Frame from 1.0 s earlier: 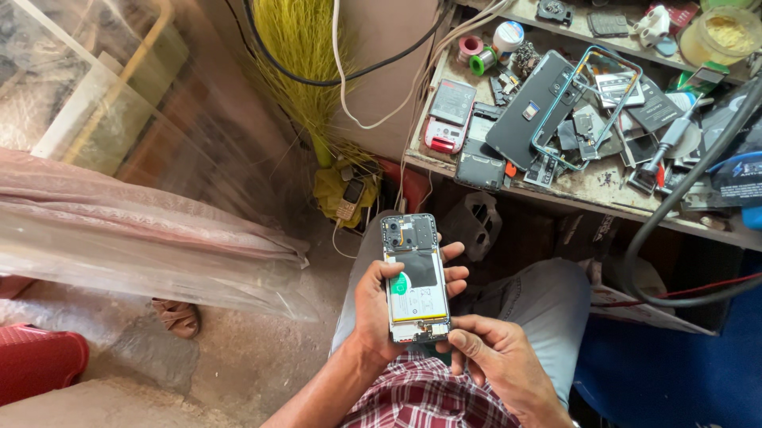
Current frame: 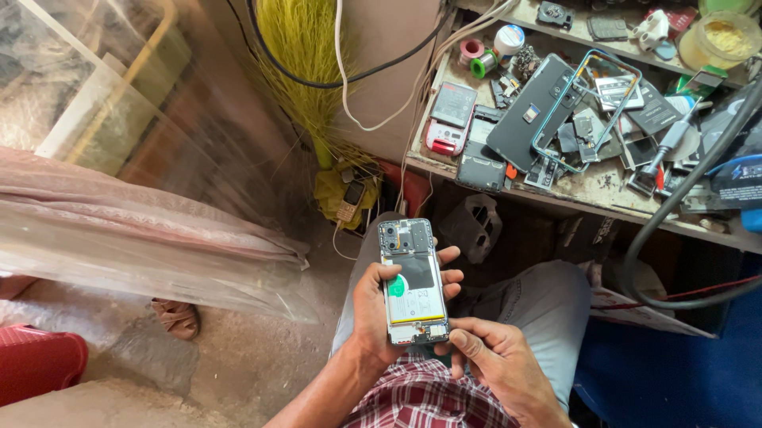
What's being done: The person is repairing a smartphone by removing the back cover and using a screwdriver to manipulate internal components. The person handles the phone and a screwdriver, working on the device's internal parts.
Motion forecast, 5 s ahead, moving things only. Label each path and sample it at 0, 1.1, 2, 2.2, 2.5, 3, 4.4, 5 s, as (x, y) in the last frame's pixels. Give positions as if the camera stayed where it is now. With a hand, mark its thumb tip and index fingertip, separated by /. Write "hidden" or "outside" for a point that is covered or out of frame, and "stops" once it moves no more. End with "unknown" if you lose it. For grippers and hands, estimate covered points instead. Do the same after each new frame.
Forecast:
opened smartphone with exposed battery: (412, 282) (412, 284) (410, 319) (412, 313) (412, 297) (412, 282) (381, 280) (371, 264)
left hand: (395, 266)/(436, 239) (392, 272)/(438, 239) (391, 310)/(441, 271) (392, 298)/(438, 265) (393, 279)/(436, 253) (392, 262)/(435, 238) (364, 262)/(413, 251) (343, 244)/(415, 230)
right hand: (457, 334)/(439, 326) (455, 341)/(438, 333) (457, 365)/(435, 364) (463, 366)/(442, 353) (470, 357)/(453, 347) (471, 343)/(457, 328) (425, 346)/(426, 297) (424, 360)/(439, 302)

